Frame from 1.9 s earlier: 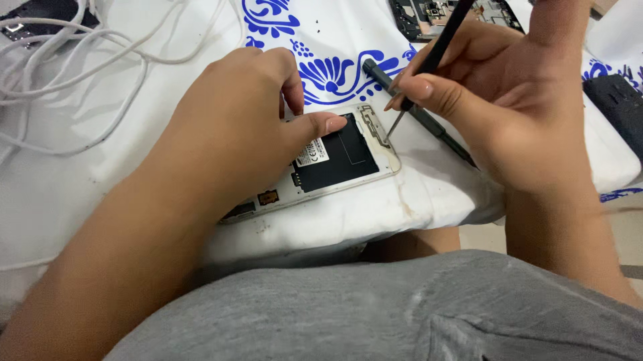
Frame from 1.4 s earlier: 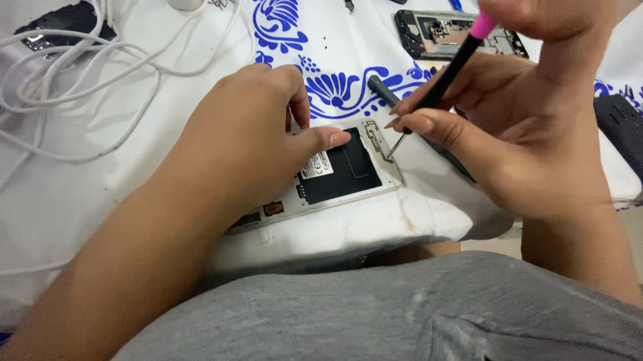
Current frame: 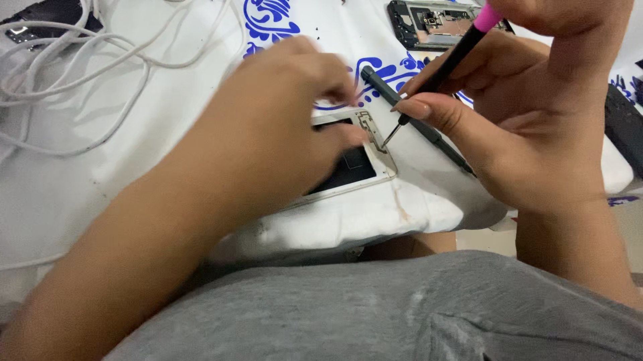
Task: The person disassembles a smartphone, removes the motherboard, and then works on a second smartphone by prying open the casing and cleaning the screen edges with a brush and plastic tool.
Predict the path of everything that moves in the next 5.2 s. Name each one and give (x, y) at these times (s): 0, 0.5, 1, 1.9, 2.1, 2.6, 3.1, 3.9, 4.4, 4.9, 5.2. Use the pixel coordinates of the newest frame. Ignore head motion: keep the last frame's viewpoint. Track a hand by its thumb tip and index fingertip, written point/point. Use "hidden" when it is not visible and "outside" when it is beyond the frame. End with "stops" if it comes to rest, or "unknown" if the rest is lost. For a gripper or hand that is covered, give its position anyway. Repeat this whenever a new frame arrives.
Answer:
gold Samsung smartphone: (316, 180) (340, 182) (334, 181) (318, 147) (290, 183) (276, 164) (345, 151) (360, 120) (361, 122) (343, 75) (318, 43)
black screwdriver with pink cap: (442, 72) (433, 75) (431, 76) (480, 55) (480, 55) (488, 51) (554, 41) (549, 22) (550, 22) (558, 18) (543, 69)
left hand: (365, 136)/(352, 98) (378, 151)/(399, 104) (361, 155)/(385, 108) (358, 199)/(300, 105) (360, 181)/(307, 97) (348, 151)/(289, 87) (382, 99)/(362, 54) (383, 32)/(373, 38) (380, 35)/(373, 36) outside outside
right hand: (428, 109)/(515, 37) (415, 106)/(485, 9) (409, 107)/(474, 19) (462, 59)/(523, 9) (464, 60)/(522, 13) (475, 55)/(531, 15) (530, 51)/(576, 35) (514, 63)/(554, 47) (524, 61)/(557, 47) (542, 68)/(562, 55) (549, 86)/(567, 72)

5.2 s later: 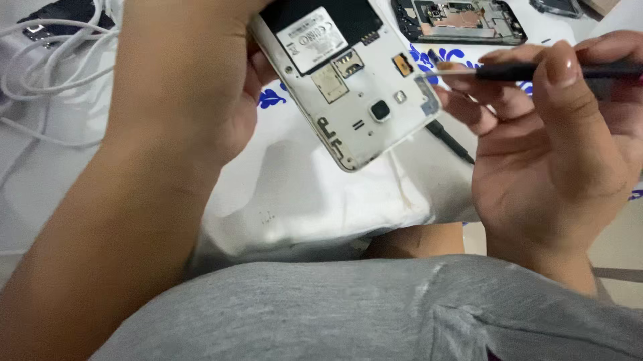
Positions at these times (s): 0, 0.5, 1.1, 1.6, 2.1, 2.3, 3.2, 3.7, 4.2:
gold Samsung smartphone: (321, 42) (316, 41) (318, 40) (318, 40) (322, 40) (324, 42) (327, 30) stops
black screwdriver with pink cap: (543, 71) (530, 83) (521, 79) (520, 81) (531, 73) (527, 77) (515, 92) (560, 51) (523, 82)
right hand: (548, 88)/(566, 74) (541, 93)/(565, 72) (525, 90)/(557, 67) (522, 93)/(551, 73) (536, 88)/(556, 73) (531, 89)/(551, 80) (530, 92)/(546, 83) (583, 74)/(551, 79) (587, 35)/(523, 69)

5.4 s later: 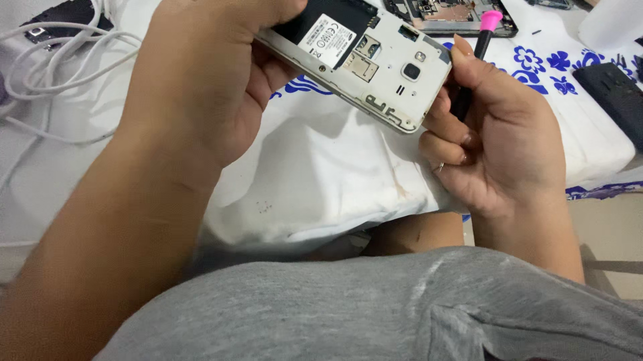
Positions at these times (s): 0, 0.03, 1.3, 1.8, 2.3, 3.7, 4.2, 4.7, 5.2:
gold Samsung smartphone: (332, 42) (332, 43) (304, 37) (302, 40) (298, 42) (287, 50) (298, 40) (309, 39) (319, 44)
black screwdriver with pink cap: (472, 75) (473, 76) (533, 43) (524, 57) (514, 66) (493, 79) (470, 86) (470, 101) (486, 94)
left hand: outside outside outside/(261, 6) outside/(269, 1) outside outside outside outside (299, 3)/(282, 4)
right hand: (467, 57)/(455, 65) (466, 55)/(455, 65) (576, 32)/(496, 62) (461, 58)/(484, 45) (455, 63)/(478, 57) (426, 75)/(455, 60) (402, 78)/(434, 71) (394, 84)/(434, 78) (406, 70)/(447, 76)

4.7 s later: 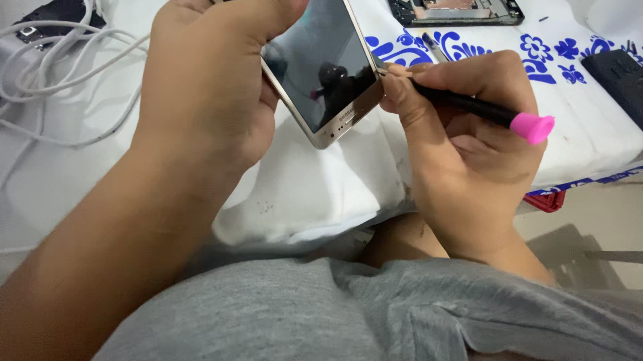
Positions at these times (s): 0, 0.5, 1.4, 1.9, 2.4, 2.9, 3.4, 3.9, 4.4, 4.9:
gold Samsung smartphone: (306, 42) (317, 46) (310, 36) (309, 39) (317, 41) (317, 49) (318, 48) (299, 43) (293, 40) (288, 47)
black screwdriver with pink cap: (467, 103) (483, 96) (477, 93) (478, 98) (498, 95) (513, 110) (511, 103) (494, 109) (490, 113) (498, 94)
left hand: outside (297, 6)/(280, 7) (316, 8)/(315, 4) (326, 20)/(323, 12) (345, 38)/outside (338, 44)/(335, 22) (338, 62)/(323, 23) (320, 42)/(319, 31) (314, 45)/(318, 26) (321, 61)/(318, 38)
right hand: (392, 86)/(432, 80) (404, 72)/(444, 78) (407, 68)/(434, 67) (411, 65)/(433, 74) (437, 70)/(448, 81) (439, 71)/(458, 82) (429, 68)/(444, 77) (412, 69)/(437, 70) (418, 78)/(421, 76) (436, 70)/(445, 69)

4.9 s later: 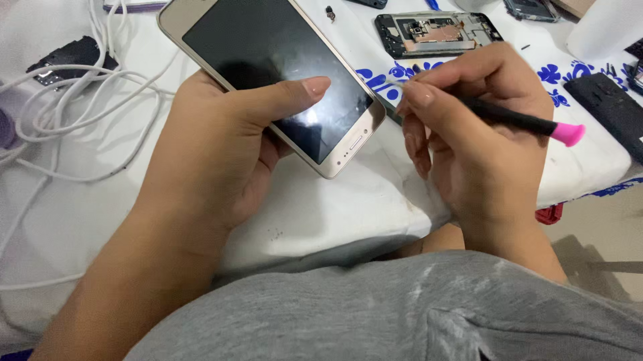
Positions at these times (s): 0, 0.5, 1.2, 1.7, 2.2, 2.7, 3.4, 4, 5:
gold Samsung smartphone: (278, 72) (269, 70) (272, 76) (272, 80) (273, 81) (282, 88) (289, 83) (279, 83) (295, 103)
black screwdriver with pink cap: (484, 109) (459, 119) (455, 117) (454, 125) (436, 133) (448, 109) (426, 133) (509, 73) (521, 108)
left hand: (310, 85)/(307, 62) (307, 82)/(302, 53) (299, 71)/(280, 46) (297, 73)/(282, 43) (304, 83)/(296, 53) (305, 88)/(295, 65) (317, 89)/(311, 67) (296, 78)/(287, 59) (304, 84)/(302, 68)
right hand: (422, 88)/(431, 86) (415, 100)/(424, 98) (407, 100)/(431, 100) (403, 104)/(424, 108) (379, 110)/(399, 111) (408, 94)/(423, 102) (367, 104)/(386, 108) (468, 48)/(478, 71) (489, 113)/(485, 93)

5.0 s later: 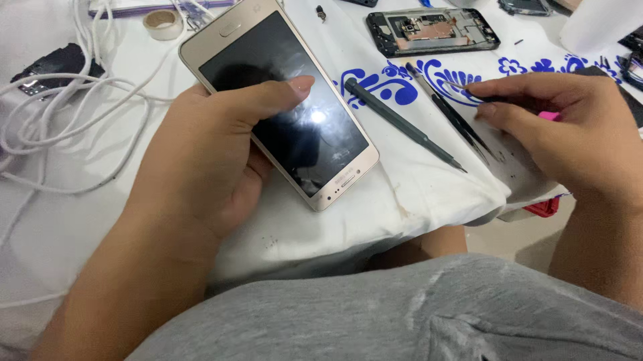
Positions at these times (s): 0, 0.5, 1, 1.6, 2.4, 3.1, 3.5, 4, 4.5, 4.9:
gold Samsung smartphone: (282, 103) (278, 103) (277, 101) (276, 95) (280, 88) (403, 97) (587, 109) outside (593, 85) (386, 81)
black screwdriver with pink cap: (512, 102) (490, 119) (497, 104) (497, 104) (497, 104) (497, 104) (497, 104) (497, 104) hidden hidden
blue plastic pry stick: (425, 3) (425, 3) (425, 3) outside (447, 81) hidden hidden (472, 78) hidden hidden
blue plastic opening pick: hidden hidden hidden hidden hidden hidden outside outside (638, 82) (473, 96)
left hand: (290, 83)/(290, 67) (287, 81)/(288, 65) (284, 84)/(285, 64) (281, 81)/(276, 62) (288, 72)/(282, 49) (412, 61)/(414, 59) (600, 78)/(610, 80) outside (618, 57)/(615, 56) (406, 51)/(406, 54)
right hand: (481, 107)/(477, 87) (465, 150)/(459, 104) unknown

